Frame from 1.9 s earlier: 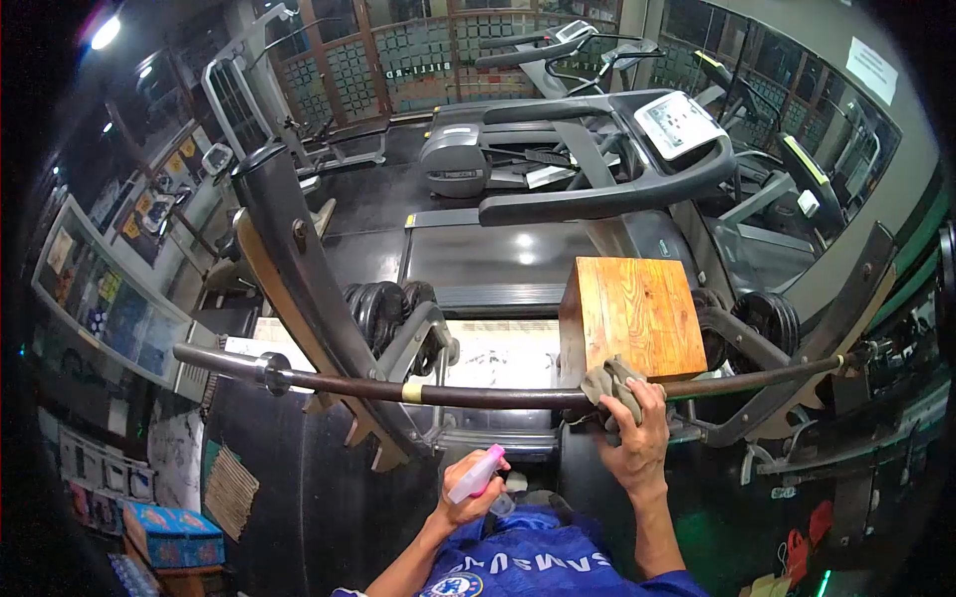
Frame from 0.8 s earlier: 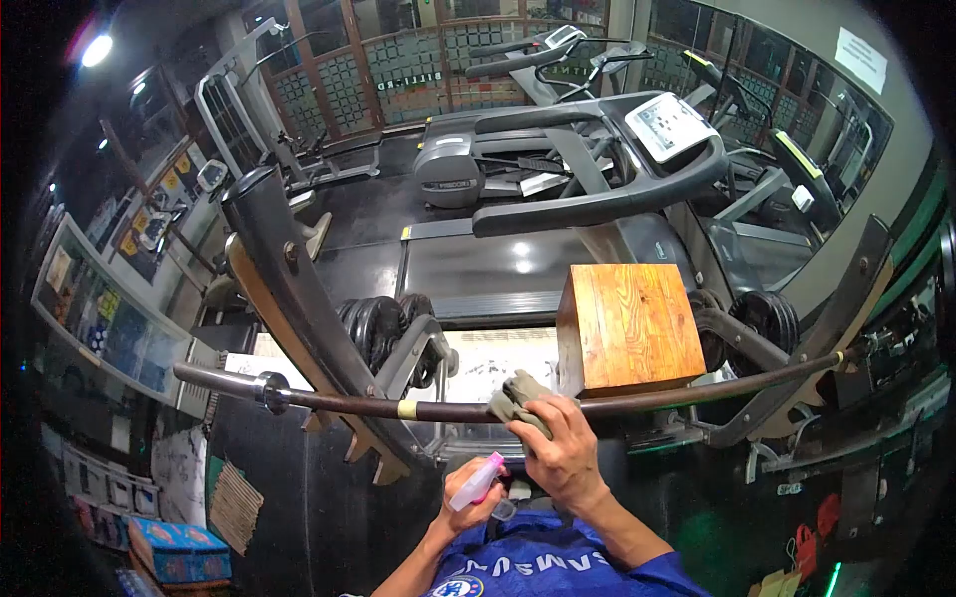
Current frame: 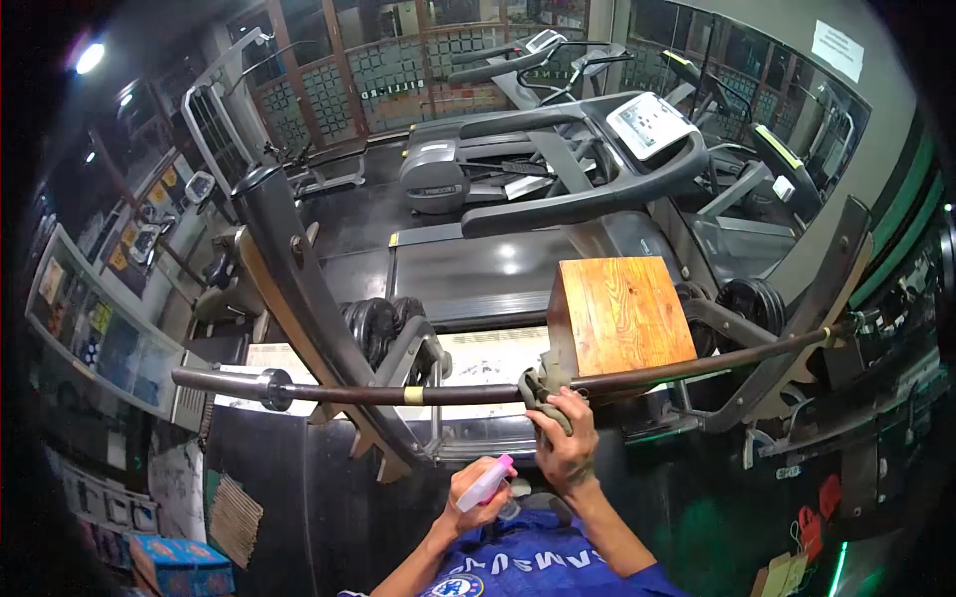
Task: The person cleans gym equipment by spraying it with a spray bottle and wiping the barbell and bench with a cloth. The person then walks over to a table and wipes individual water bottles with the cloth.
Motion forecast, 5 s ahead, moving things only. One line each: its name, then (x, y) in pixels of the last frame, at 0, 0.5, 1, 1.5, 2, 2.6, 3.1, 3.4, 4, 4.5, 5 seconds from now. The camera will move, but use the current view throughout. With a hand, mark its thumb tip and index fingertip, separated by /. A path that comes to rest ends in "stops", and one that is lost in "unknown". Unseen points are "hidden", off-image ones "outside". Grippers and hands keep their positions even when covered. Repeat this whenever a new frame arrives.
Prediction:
clear spray bottle with pink nozzle: (488, 487) (458, 504) (460, 512) (487, 497) (496, 488) (498, 476) (477, 498) (470, 517) (482, 514) (514, 494) (545, 472)
olive green cloth: (544, 391) (620, 371) (681, 367) (564, 382) (570, 367) (609, 356) (651, 371) (702, 359) (690, 363) (608, 372) (745, 334)
left hand: (508, 486)/(509, 471) (479, 508)/(481, 493) (481, 519)/(484, 504) (505, 496)/(510, 483) (516, 484)/(521, 470) (514, 466)/(514, 453) (493, 488)/(490, 476) (489, 507)/(488, 495) (502, 508)/(507, 497) (533, 494)/(540, 482) (559, 472)/(568, 456)
right hand: (542, 426)/(532, 415) (608, 398)/(607, 381) (670, 398)/(673, 377) (575, 414)/(563, 399) (568, 412)/(555, 384) (606, 399)/(594, 371) (660, 399)/(652, 373) (689, 390)/(698, 360) (689, 393)/(689, 366) (618, 410)/(607, 378) (745, 359)/(743, 337)

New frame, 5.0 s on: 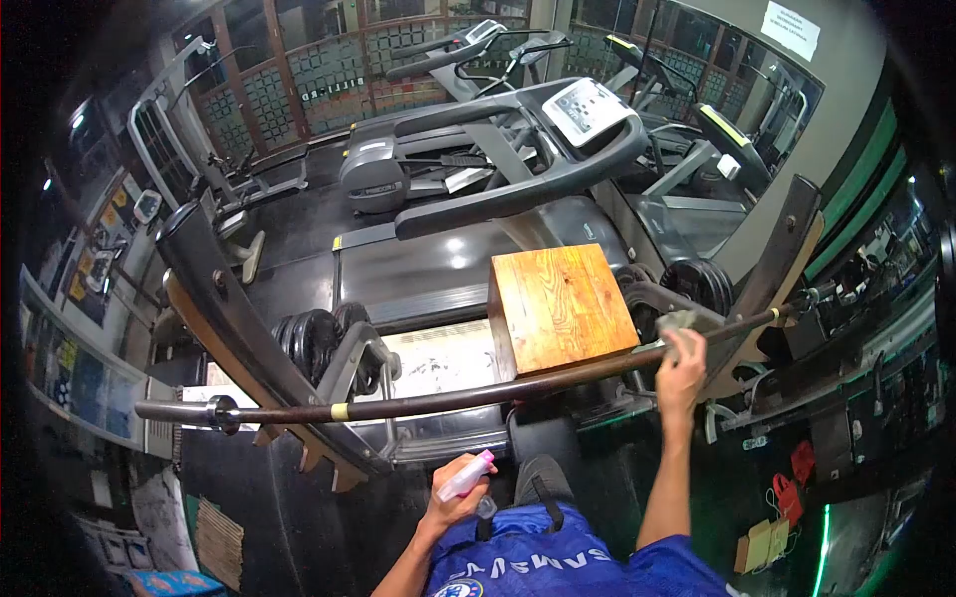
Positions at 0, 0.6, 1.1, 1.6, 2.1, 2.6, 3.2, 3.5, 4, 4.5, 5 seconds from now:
clear spray bottle with pink nozzle: (469, 479) (439, 489) (418, 510) (407, 535) (418, 529) (422, 532) (435, 515) (444, 507) (460, 492) (478, 476) (475, 470)
olive green cloth: (674, 328) (678, 340) (546, 398) (441, 433) (585, 366) (357, 403) (508, 376) (628, 355) (606, 367) (571, 372) (664, 345)
left hand: (484, 478)/(490, 463) (457, 487)/(461, 475) (435, 506)/(435, 494) (423, 532)/(421, 520) (433, 524)/(433, 511) (434, 528)/(434, 516) (450, 512)/(449, 499) (457, 505)/(460, 492) (479, 491)/(480, 476) (495, 476)/(499, 461) (489, 471)/(494, 458)
right hand: (675, 354)/(670, 332) (681, 367)/(692, 340) (571, 396)/(552, 380) (459, 421)/(442, 413) (588, 388)/(595, 368) (373, 426)/(349, 412) (518, 408)/(504, 390) (629, 385)/(625, 358) (623, 395)/(616, 362) (571, 407)/(565, 371) (667, 372)/(677, 341)

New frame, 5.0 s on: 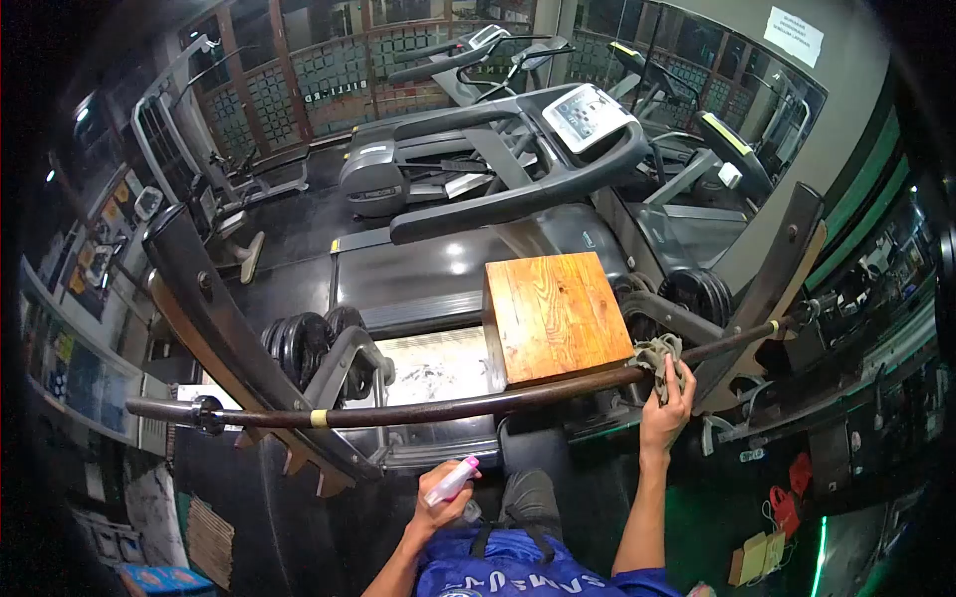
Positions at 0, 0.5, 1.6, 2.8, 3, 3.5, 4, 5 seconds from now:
clear spray bottle with pink nozzle: (454, 484) (450, 498) (431, 524) (415, 534) (410, 532) (377, 539) (391, 547) (405, 540)
olive green cloth: (656, 360) (527, 399) (531, 385) (368, 402) (444, 408) (395, 393) (316, 409) (515, 386)
left hand: (469, 485)/(474, 472) (470, 497)/(473, 485) (452, 521)/(455, 509) (434, 533)/(437, 523) (430, 530)/(431, 519) (395, 534)/(394, 526) (408, 543)/(407, 532) (424, 537)/(422, 525)
right hand: (658, 387)/(669, 356) (526, 435)/(516, 405) (525, 426)/(519, 390) (379, 445)/(353, 417) (467, 448)/(444, 421) (399, 434)/(385, 416) (344, 450)/(311, 425) (527, 419)/(528, 388)

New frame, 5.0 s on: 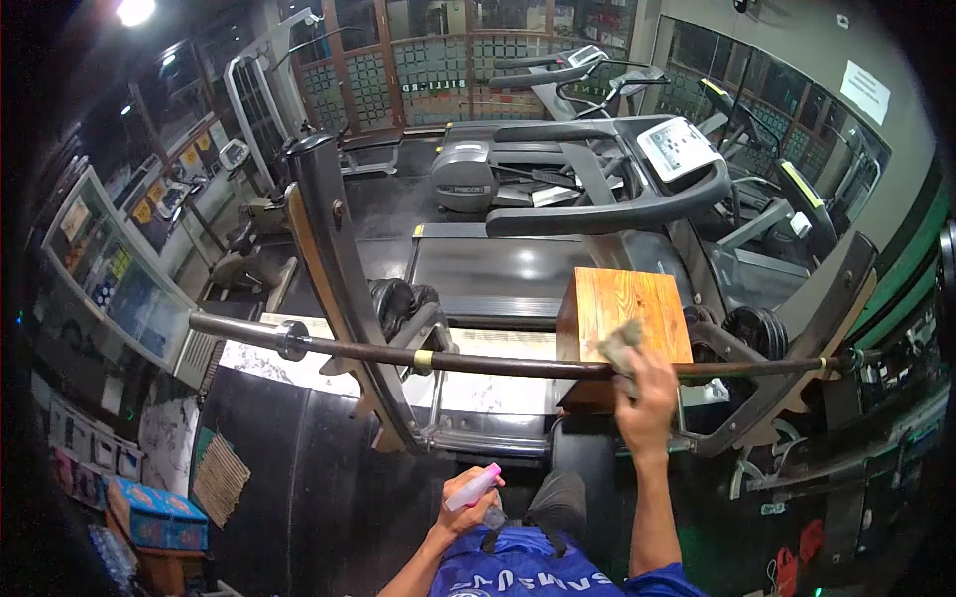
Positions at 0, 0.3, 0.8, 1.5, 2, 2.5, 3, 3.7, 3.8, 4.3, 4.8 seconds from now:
clear spray bottle with pink nozzle: (475, 490) (486, 490) (513, 485) (536, 469) (541, 470) (539, 456) (536, 459) (517, 466) (516, 473) (521, 479) (504, 484)
olive green cloth: (621, 348) (617, 357) (617, 356) (659, 362) (656, 379) (655, 373) (651, 375) (565, 356) (562, 342) (648, 359) (763, 352)
left hand: (495, 489)/(498, 476) (503, 489)/(508, 478) (531, 486)/(537, 476) (551, 474)/(558, 463) (555, 476)/(564, 463) (555, 457)/(563, 448) (551, 461)/(559, 452) (533, 469)/(540, 459) (531, 478)/(538, 468) (535, 483)/(542, 472) (518, 484)/(527, 475)
right hand: (625, 380)/(633, 350) (615, 357)/(624, 352) (615, 368)/(617, 352) (641, 365)/(654, 355) (630, 315)/(649, 356) (704, 377)/(667, 388) (668, 375)/(663, 397) (583, 371)/(585, 352) (550, 373)/(547, 352) (657, 391)/(649, 363) (773, 375)/(775, 347)

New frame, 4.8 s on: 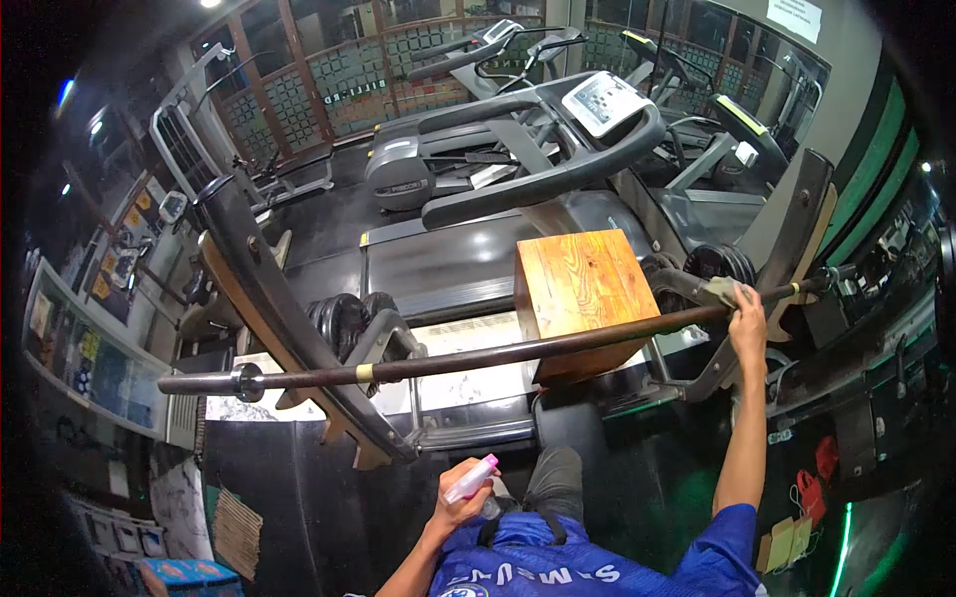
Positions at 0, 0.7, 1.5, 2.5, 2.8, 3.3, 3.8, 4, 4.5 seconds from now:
clear spray bottle with pink nozzle: (474, 482) (458, 498) (469, 581) (493, 543) (519, 526) (537, 479) (558, 443) (554, 449) (534, 491)
olive green cloth: (724, 291) (521, 347) (576, 537) (581, 549) (598, 525) (610, 487) (627, 452) (621, 425) (572, 391)
left hand: (488, 480)/(494, 469) (471, 495)/(475, 487) (488, 582)/(485, 568) (506, 537)/(507, 527) (531, 518)/(532, 512) (549, 472)/(546, 470) (567, 436)/(561, 439) (563, 444)/(558, 446) (542, 485)/(541, 487)
right hand: (741, 313)/(737, 283) (519, 394)/(510, 359) (591, 533)/(580, 522) (607, 548)/(584, 536) (601, 530)/(595, 521) (621, 483)/(614, 472) (638, 443)/(627, 438) (629, 418)/(627, 413) (574, 397)/(579, 388)

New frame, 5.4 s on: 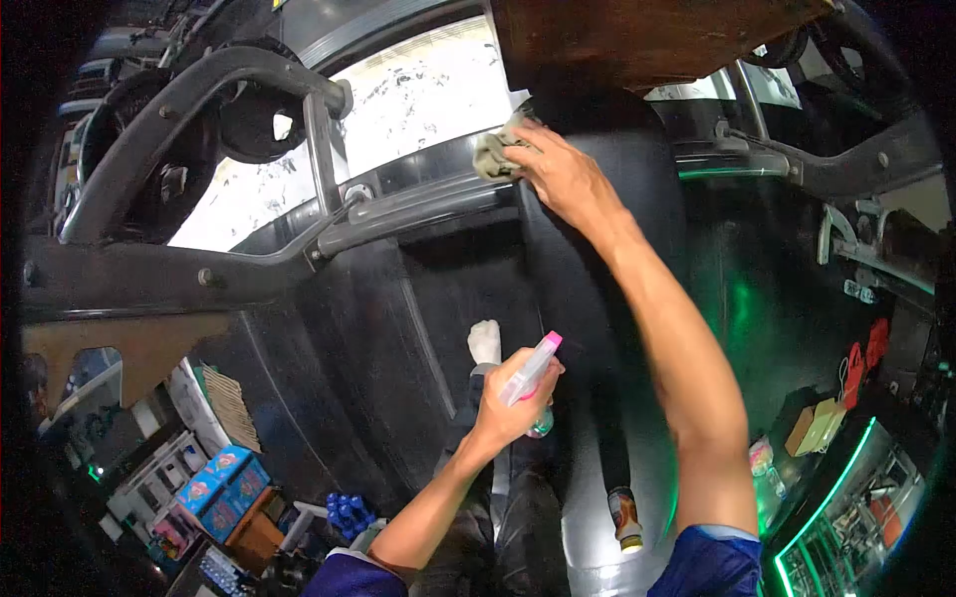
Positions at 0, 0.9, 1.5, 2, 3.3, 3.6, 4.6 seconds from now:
clear spray bottle with pink nozzle: (532, 376) (530, 410) (538, 422) (529, 420) (509, 437) (527, 464) (519, 516)
olive green cloth: (503, 149) (658, 163) (630, 197) (644, 126) (527, 300) (698, 266) (737, 377)
left hand: (557, 372)/(555, 364) (551, 407)/(548, 396) (559, 420)/(560, 408) (552, 416)/(553, 405) (529, 433)/(528, 424) (547, 456)/(549, 449) (538, 508)/(535, 507)
right hand: (528, 168)/(508, 153) (680, 198)/(683, 184) (662, 231)/(660, 210) (654, 106)/(668, 99) (580, 320)/(555, 315) (719, 295)/(716, 277) (765, 382)/(765, 363)

